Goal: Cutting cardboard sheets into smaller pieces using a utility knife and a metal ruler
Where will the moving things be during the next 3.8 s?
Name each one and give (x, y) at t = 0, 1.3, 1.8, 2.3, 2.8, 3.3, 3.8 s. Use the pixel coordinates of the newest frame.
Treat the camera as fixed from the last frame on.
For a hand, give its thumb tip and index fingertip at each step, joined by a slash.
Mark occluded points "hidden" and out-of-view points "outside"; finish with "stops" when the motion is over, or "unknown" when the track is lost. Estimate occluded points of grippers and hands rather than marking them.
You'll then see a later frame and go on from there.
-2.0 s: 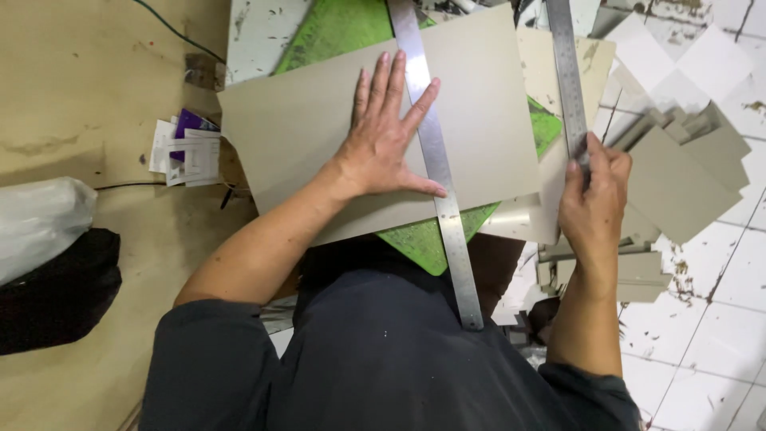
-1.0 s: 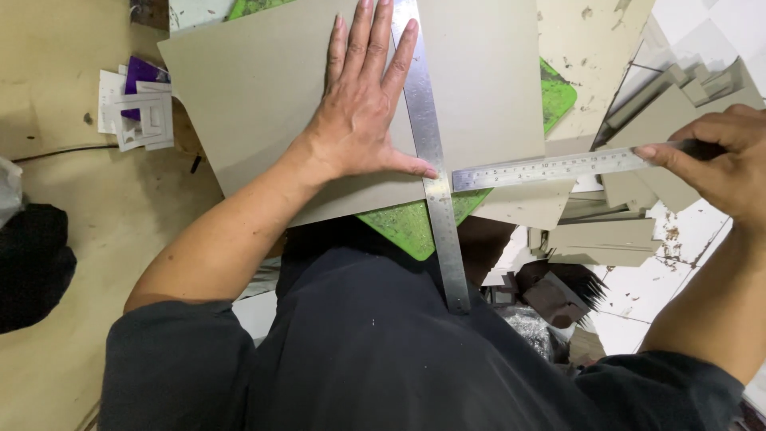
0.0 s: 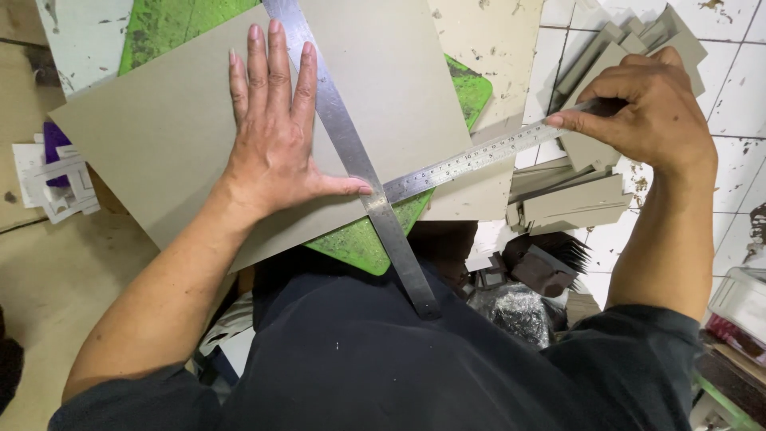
short steel ruler: (500, 147) (497, 148) (564, 37) (479, 40) stops
long steel ruler: (352, 146) (354, 147) (350, 159) (339, 172) (338, 165) stops
left hand: (377, 194)/(307, 48) (379, 193)/(307, 48) (379, 191)/(307, 50) (373, 202)/(302, 53) (360, 166)/(305, 51) (355, 152)/(288, 30) (355, 152)/(287, 30)
right hand: (555, 128)/(580, 119) (554, 126)/(589, 120) (581, 111)/(584, 91) (502, 137)/(504, 95) (379, 278)/(393, 243) (388, 270)/(394, 243) (386, 271)/(398, 242)

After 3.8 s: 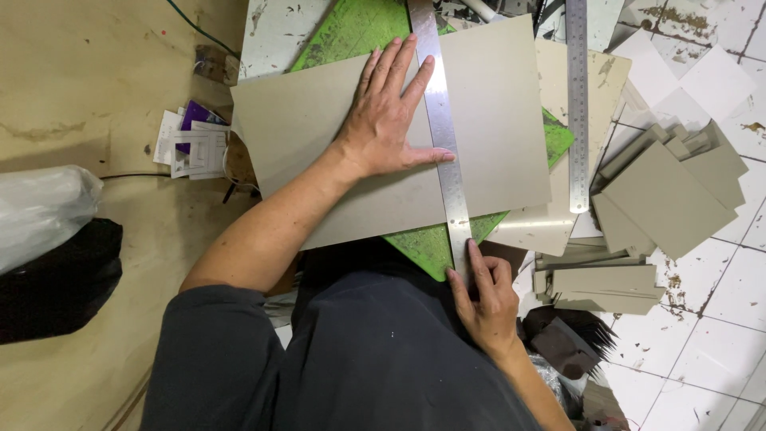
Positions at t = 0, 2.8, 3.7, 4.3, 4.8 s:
red utility knife: hidden outside (538, 264) (487, 275) (471, 281)
left hand: (455, 160)/(431, 57) outside outside (443, 104)/(426, 47) (437, 114)/(423, 51)
right hand: (451, 273)/(473, 245) (492, 260)/(507, 235) (510, 287)/(512, 266) (456, 290)/(486, 280) (456, 286)/(478, 255)

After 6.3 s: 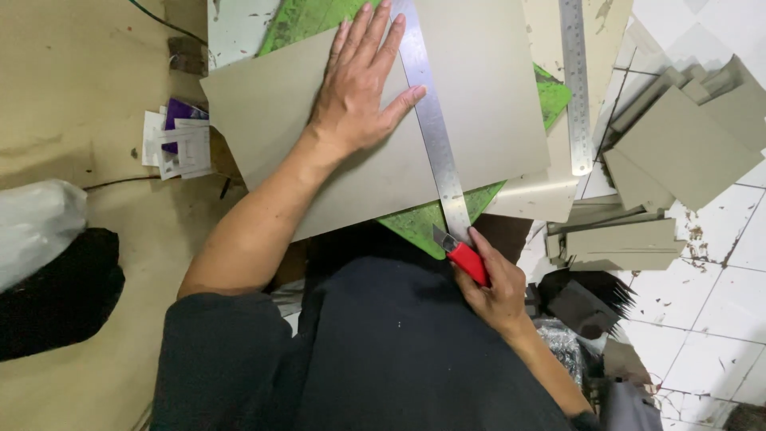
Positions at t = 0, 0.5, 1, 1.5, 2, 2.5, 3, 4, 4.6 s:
long steel ruler: (436, 134) (436, 134) (434, 134) (433, 134) (433, 135) (435, 134) (437, 136) (432, 133) (419, 119)
red utility knife: (466, 260) (466, 259) (462, 258) (460, 261) (461, 261) (462, 260) (462, 261) (466, 257) (450, 73)
left hand: (424, 89)/(401, 16) (426, 90)/(399, 17) (424, 90)/(399, 16) (423, 92)/(398, 17) (423, 93)/(398, 18) (425, 91)/(400, 17) (426, 92)/(400, 17) (444, 121)/(404, 32) (438, 162)/(408, 37)
right hand: (455, 264)/(475, 234) (457, 263)/(476, 233) (459, 265)/(474, 236) (459, 266)/(472, 237) (457, 265)/(473, 237) (461, 265)/(474, 235) (462, 266)/(474, 235) (472, 262)/(475, 235) (458, 126)/(463, 70)

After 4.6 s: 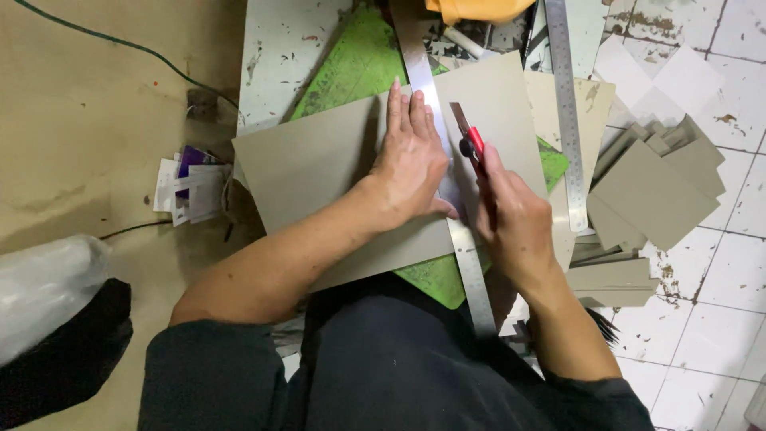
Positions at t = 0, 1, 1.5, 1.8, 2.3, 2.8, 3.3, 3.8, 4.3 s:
long steel ruler: (445, 182) (449, 187) (452, 197) (450, 193) (449, 186) (448, 190) stops
red utility knife: (476, 146) (472, 184) (498, 283) (548, 223) (456, 112) (462, 150) (496, 286) (458, 118) (456, 138)
right hand: (482, 190)/(490, 145) (501, 239)/(479, 184) (523, 339)/(510, 288) (542, 257)/(554, 213) (474, 153)/(465, 105) (483, 205)/(468, 148) (519, 346)/(508, 290) (477, 163)/(468, 112) (459, 188)/(464, 134)

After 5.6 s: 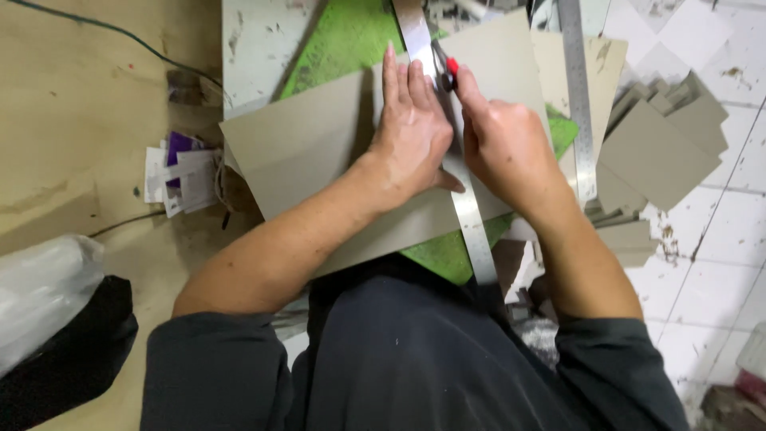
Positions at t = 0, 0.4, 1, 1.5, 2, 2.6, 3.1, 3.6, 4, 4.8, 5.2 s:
red utility knife: (451, 71) (502, 261) (493, 136) (457, 75) (480, 174) (521, 174) (453, 71) (501, 263) (510, 158) (494, 231) (514, 258)
right hand: (479, 121)/(460, 68) (517, 317)/(514, 264) (518, 194)/(505, 131) (473, 127)/(468, 71) (498, 239)/(488, 175) (537, 238)/(529, 175) (475, 117)/(461, 71) (520, 325)/(512, 266) (531, 223)/(522, 161) (524, 294)/(503, 232) (551, 310)/(527, 245)

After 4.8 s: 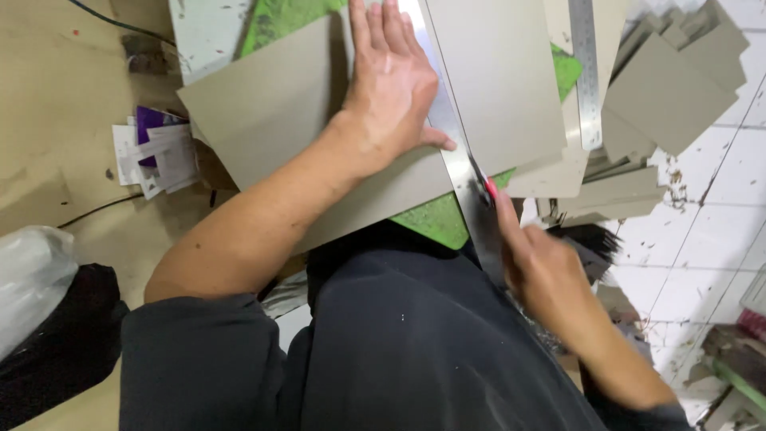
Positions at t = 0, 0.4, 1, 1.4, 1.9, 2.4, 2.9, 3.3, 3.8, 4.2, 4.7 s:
red utility knife: (491, 189) (513, 217) (448, 14) (431, 10) (499, 222) (459, 26) (457, 91) (504, 224) outside (462, 101) (533, 169)
right hand: (525, 254)/(501, 190) (553, 269)/(526, 202) (473, 71)/(463, 9) (467, 69)/(442, 3) (519, 284)/(511, 225) (487, 86)/(468, 22) (489, 156)/(464, 86) (530, 289)/(517, 226) (462, 52)/outside (493, 172)/(464, 94) (547, 238)/(533, 165)

